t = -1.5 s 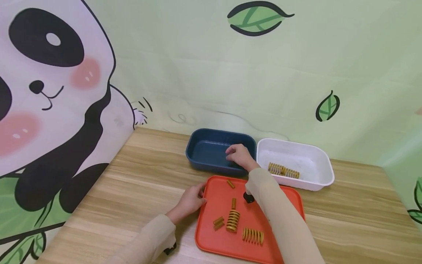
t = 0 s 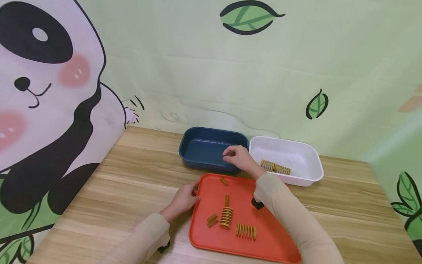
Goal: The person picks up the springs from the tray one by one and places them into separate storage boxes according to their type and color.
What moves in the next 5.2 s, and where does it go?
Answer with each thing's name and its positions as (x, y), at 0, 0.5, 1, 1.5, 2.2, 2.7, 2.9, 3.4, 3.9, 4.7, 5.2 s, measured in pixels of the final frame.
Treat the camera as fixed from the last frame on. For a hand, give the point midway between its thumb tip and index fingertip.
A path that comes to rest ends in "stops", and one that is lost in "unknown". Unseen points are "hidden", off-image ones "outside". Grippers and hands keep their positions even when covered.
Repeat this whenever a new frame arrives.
right hand: (220, 155) (219, 160) (221, 167) (221, 174) (221, 180) stops

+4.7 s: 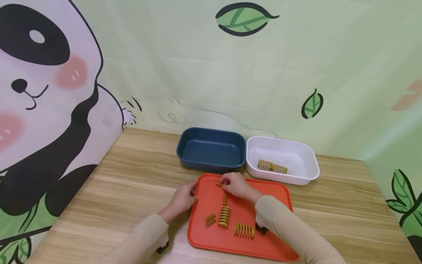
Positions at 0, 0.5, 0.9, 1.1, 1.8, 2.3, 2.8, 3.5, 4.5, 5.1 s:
small gold spring: (220, 185) (220, 183) (219, 180) (219, 179) (219, 172) (220, 167) (221, 163) (224, 161) (224, 158) (224, 157)
right hand: (218, 181) (217, 179) (217, 177) (217, 176) (217, 170) (218, 165) (220, 161) (222, 159) (222, 157) (221, 156)

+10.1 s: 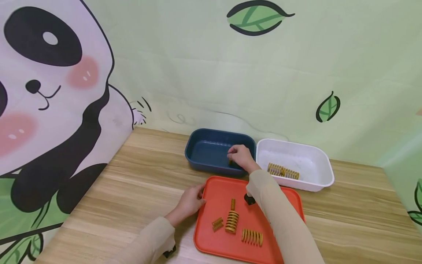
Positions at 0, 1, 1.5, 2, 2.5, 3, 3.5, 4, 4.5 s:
right hand: (224, 153) (224, 152) (224, 154) (224, 151) (225, 154) (228, 158) (230, 162) (228, 173) (229, 180)

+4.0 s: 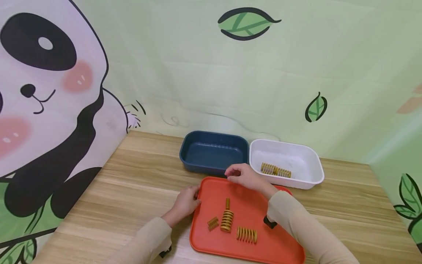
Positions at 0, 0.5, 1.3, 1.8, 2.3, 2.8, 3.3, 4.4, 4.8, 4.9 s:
small gold spring: (228, 204) (228, 204) (228, 204) (228, 204) (228, 203) (228, 203) (228, 200) (228, 189) (228, 183) (228, 180)
right hand: (223, 173) (224, 180) (223, 191) (223, 195) (224, 197) (225, 197) (227, 195) (226, 184) (227, 178) (227, 176)

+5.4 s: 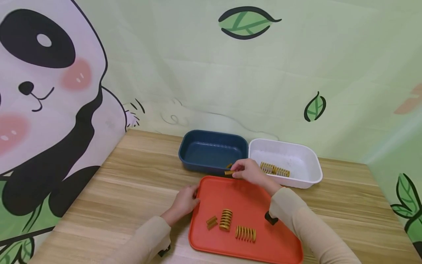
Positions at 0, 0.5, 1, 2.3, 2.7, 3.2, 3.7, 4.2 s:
small gold spring: (229, 173) (229, 167) (228, 164) (222, 160) (221, 159) (221, 155) (218, 156) (218, 159)
right hand: (227, 170) (228, 165) (226, 162) (220, 158) (220, 157) stops

